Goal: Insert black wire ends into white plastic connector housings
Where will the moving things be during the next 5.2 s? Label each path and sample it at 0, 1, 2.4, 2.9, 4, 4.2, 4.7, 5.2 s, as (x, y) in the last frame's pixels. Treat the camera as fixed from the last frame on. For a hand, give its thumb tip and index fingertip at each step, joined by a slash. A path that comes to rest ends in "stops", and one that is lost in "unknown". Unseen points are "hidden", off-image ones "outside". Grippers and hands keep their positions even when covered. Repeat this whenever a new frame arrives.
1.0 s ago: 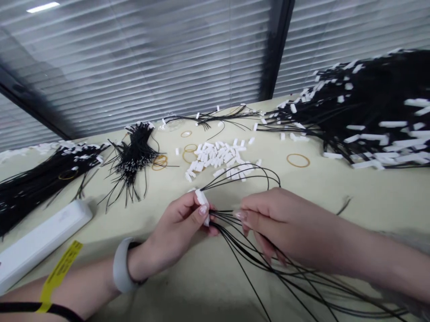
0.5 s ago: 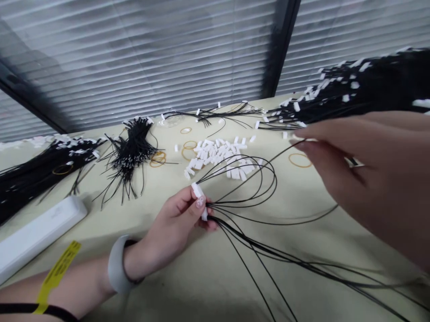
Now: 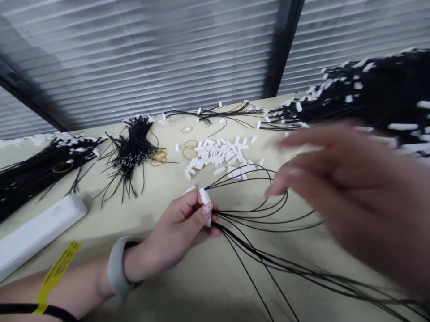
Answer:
black wire harness with white connectors: (207, 206) (213, 212) (198, 200) (191, 197) (208, 210) (208, 210) (213, 214) (214, 215)
left hand: (216, 205)/(216, 213) (222, 217)/(219, 231) (205, 200)/(207, 205) (200, 192)/(202, 200) (216, 216)/(215, 226) (217, 216)/(216, 225) (223, 221)/(219, 233) (223, 222)/(216, 235)

